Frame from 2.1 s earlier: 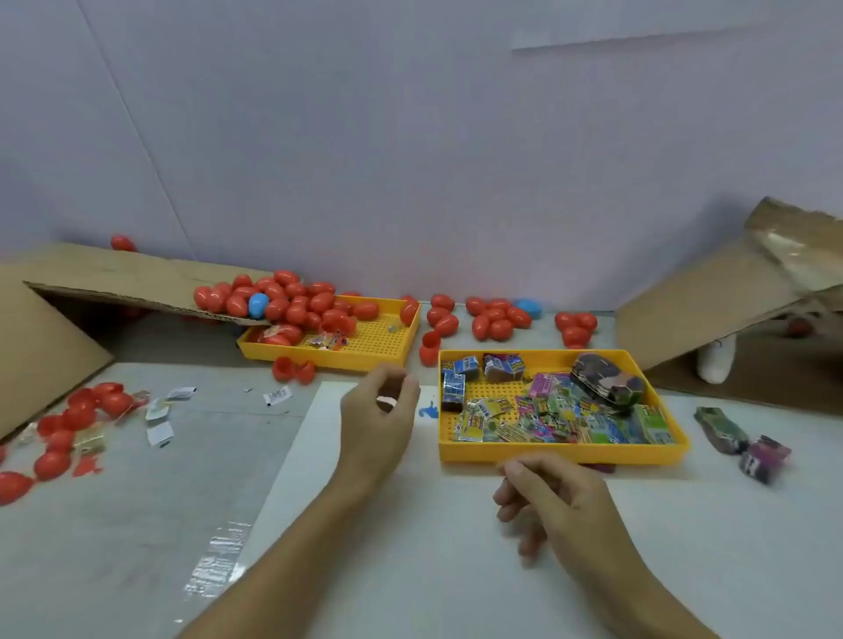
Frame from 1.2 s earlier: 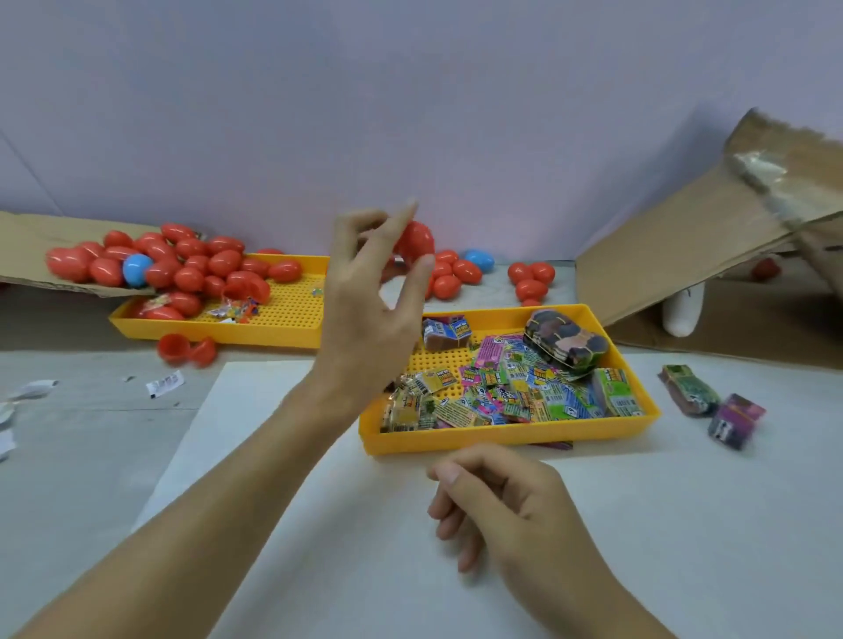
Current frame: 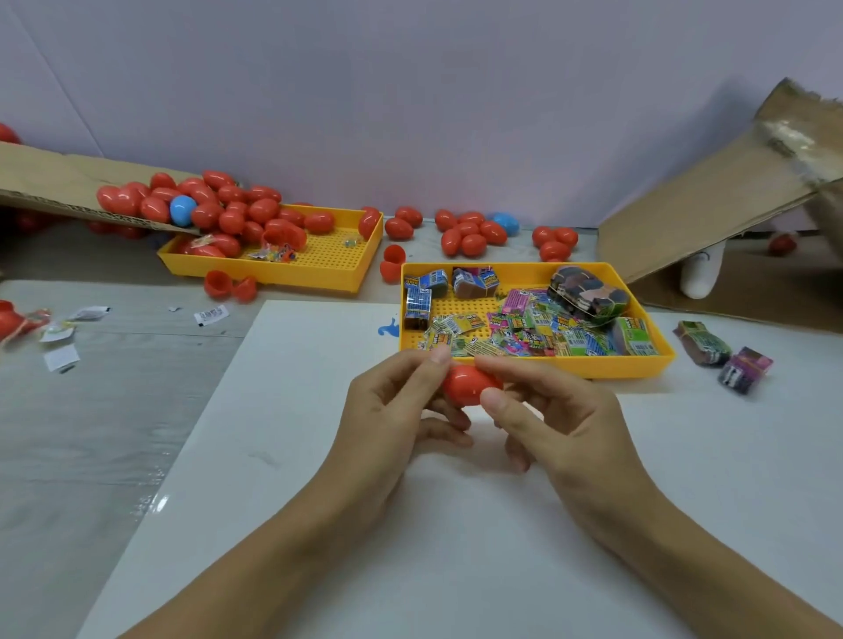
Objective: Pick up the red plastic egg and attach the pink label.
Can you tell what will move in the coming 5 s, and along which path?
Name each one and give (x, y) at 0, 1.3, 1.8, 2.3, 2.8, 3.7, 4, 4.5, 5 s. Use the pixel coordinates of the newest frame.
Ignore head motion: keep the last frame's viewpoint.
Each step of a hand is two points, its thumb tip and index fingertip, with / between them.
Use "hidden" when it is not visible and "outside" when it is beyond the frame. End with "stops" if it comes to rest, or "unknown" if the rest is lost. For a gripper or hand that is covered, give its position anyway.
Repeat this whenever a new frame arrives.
red plastic egg: (470, 385) (490, 383) (477, 387) (475, 377) (471, 388) (436, 394) (440, 393) (454, 421) (458, 389)
pink label sleeve: hidden hidden hidden hidden hidden (492, 392) (487, 402) (504, 417) (513, 397)
left hand: (450, 345)/(470, 375) (481, 406)/(468, 359) (444, 357)/(475, 386) (460, 374)/(462, 353) (464, 374)/(467, 355) (481, 412)/(476, 406) (470, 419)/(471, 417) (489, 440)/(485, 441) (475, 407)/(484, 353)
right hand: (484, 401)/(471, 358) (530, 351)/(488, 380) (485, 412)/(482, 364) (527, 371)/(517, 343) (550, 342)/(560, 341) (497, 411)/(495, 393) (504, 424)/(504, 409) (523, 402)/(507, 376) (524, 390)/(516, 379)

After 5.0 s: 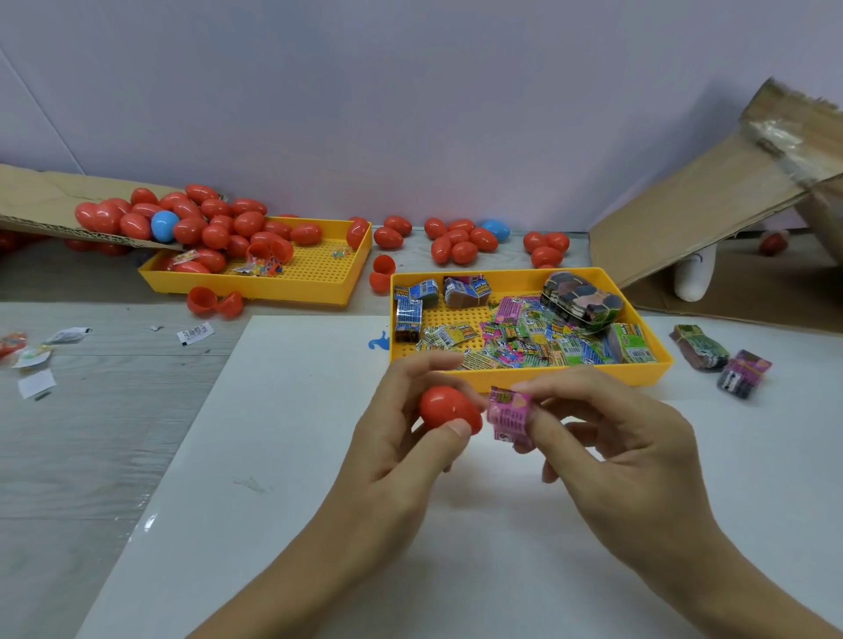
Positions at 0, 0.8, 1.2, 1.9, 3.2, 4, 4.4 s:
red plastic egg: (449, 410) (469, 417) (463, 413) (469, 425) (470, 399) (469, 400) (477, 413)
pink label sleeve: (508, 415) (514, 433) (509, 432) (507, 437) (510, 417) (496, 406) (511, 421)
left hand: (469, 427)/(477, 369) (499, 436)/(481, 394) (493, 429)/(471, 393) (491, 433)/(482, 405) (483, 421)/(469, 364) (474, 414)/(473, 371) (488, 430)/(485, 383)
right hand: (520, 408)/(511, 395) (512, 413)/(503, 400) (519, 420)/(501, 400) (518, 417)/(496, 399) (544, 398)/(492, 382) (521, 425)/(501, 401) (528, 419)/(508, 397)

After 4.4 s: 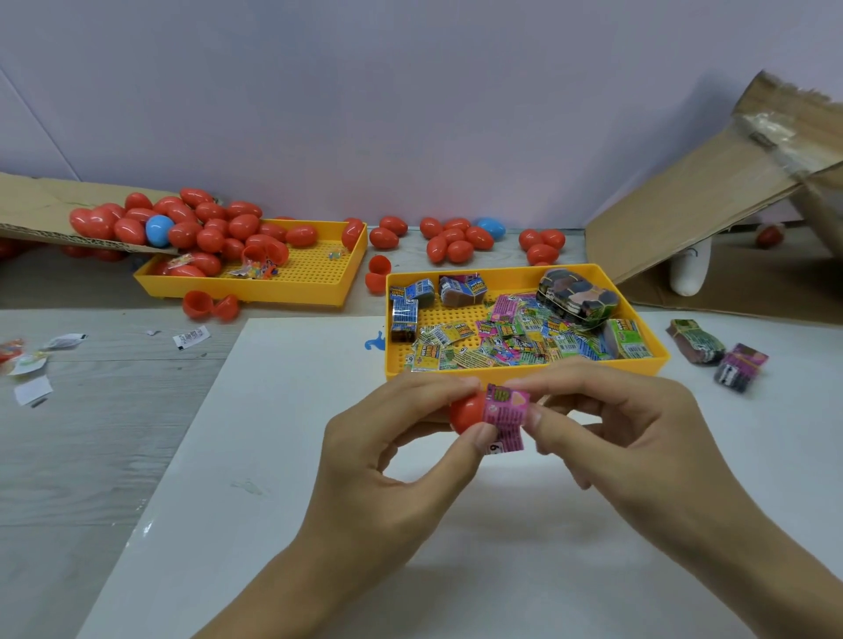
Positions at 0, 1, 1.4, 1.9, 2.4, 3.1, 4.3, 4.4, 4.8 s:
red plastic egg: (472, 411) (470, 412) (473, 413) (468, 408) (470, 404) (492, 420) (513, 431) (513, 431) (493, 433)
pink label sleeve: (506, 419) (508, 425) (510, 424) (505, 420) (500, 416) (520, 431) (522, 436) (520, 435) (490, 429)
left hand: (483, 428)/(479, 382) (484, 428)/(473, 382) (484, 433)/(481, 379) (480, 429)/(474, 357) (479, 424)/(473, 348) (497, 444)/(477, 370) (507, 444)/(493, 373) (497, 441)/(494, 374) (495, 434)/(501, 410)
right hand: (522, 416)/(501, 395) (522, 417)/(508, 395) (528, 410)/(509, 393) (519, 419)/(493, 392) (520, 421)/(489, 397) (526, 406)/(483, 414) (522, 405)/(477, 393) (511, 407)/(482, 375) (476, 471)/(515, 327)

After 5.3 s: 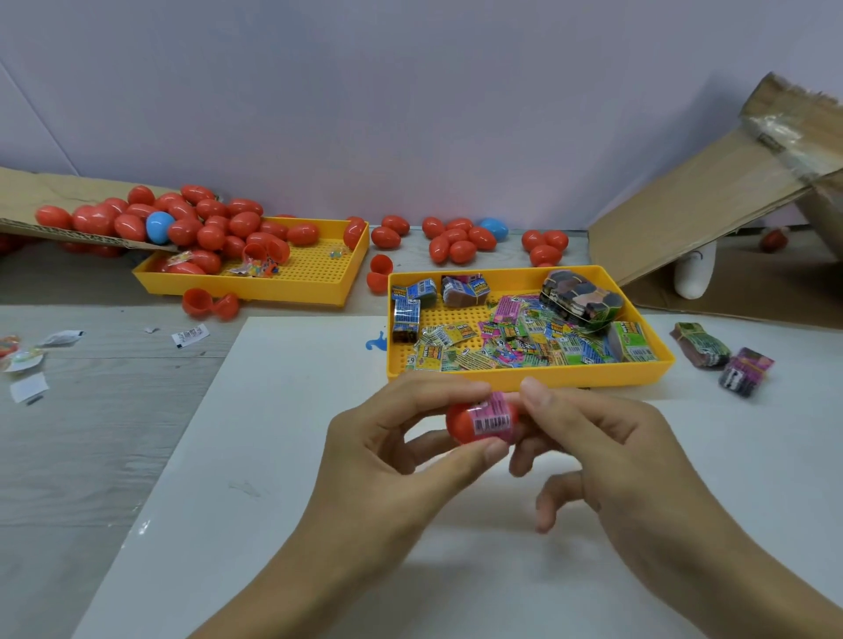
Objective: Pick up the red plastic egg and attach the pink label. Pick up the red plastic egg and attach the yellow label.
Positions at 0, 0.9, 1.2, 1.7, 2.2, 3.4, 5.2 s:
red plastic egg: (481, 420) (492, 418) (500, 417) (518, 359) hidden hidden hidden
pink label sleeve: (490, 418) (500, 423) (507, 419) (521, 360) hidden hidden hidden
pile of red plastic eggs: (187, 224) (187, 224) (187, 224) hidden hidden (184, 211) (277, 247)
left hand: (499, 450)/(491, 392) (507, 453)/(492, 361) (493, 431)/(504, 385) (506, 435)/(462, 335) (470, 432)/(483, 421) (260, 240)/(248, 227) unknown
right hand: (502, 399)/(487, 425) (513, 431)/(490, 368) (496, 453)/(504, 392) (533, 387)/(520, 347) (831, 116)/(822, 99) (422, 398)/(421, 414) unknown

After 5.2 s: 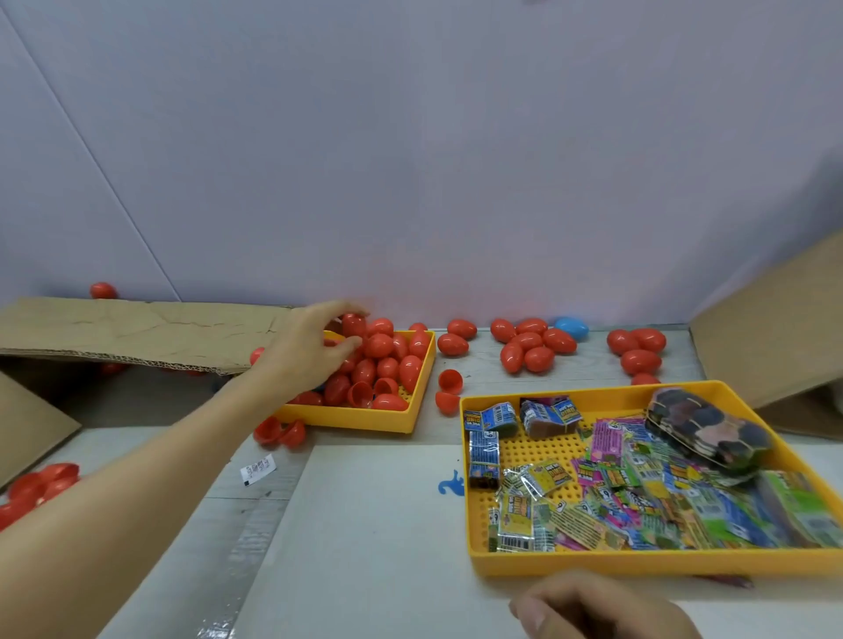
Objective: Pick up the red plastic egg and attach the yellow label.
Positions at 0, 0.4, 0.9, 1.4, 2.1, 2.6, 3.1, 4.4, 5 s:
red plastic egg: hidden (449, 402) (562, 633) outside (614, 594) (624, 620) (613, 629) (591, 629) (578, 614)
yellow label sleeve: hidden hidden hidden hidden hidden hidden hidden (768, 546) outside

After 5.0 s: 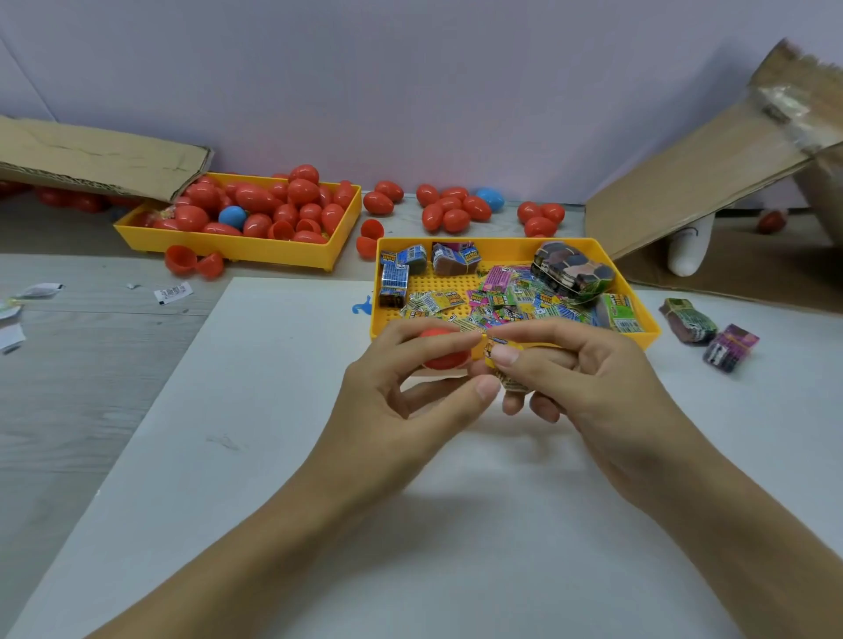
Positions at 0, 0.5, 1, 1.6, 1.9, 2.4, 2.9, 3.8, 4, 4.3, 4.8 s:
red plastic egg: (444, 349) (436, 358) (449, 360) (446, 345) (455, 347) (442, 347) (453, 362) (459, 367) (459, 367) (451, 369) (458, 377)
yellow label sleeve: (504, 368) (494, 372) (496, 375) (468, 369) (466, 372) (497, 372) (503, 367) (499, 375) (497, 378) (487, 379) (497, 379)
left hand: (490, 387)/(488, 341) (481, 386)/(484, 368) (475, 382)/(479, 383) (461, 380)/(457, 384) (455, 379)/(459, 389) (455, 370)/(460, 377) (476, 383)/(465, 339) (470, 381)/(476, 334) (468, 381)/(477, 333) (468, 382)/(476, 333) (478, 385)/(479, 325)
right hand: (503, 355)/(485, 334) (487, 354)/(476, 341) (492, 357)/(463, 355) (492, 360)/(474, 359) (490, 377)/(476, 359) (491, 367)/(487, 354) (501, 359)/(494, 333) (505, 357)/(489, 337) (500, 359)/(485, 342) (497, 365)/(477, 339) (495, 377)/(494, 371)

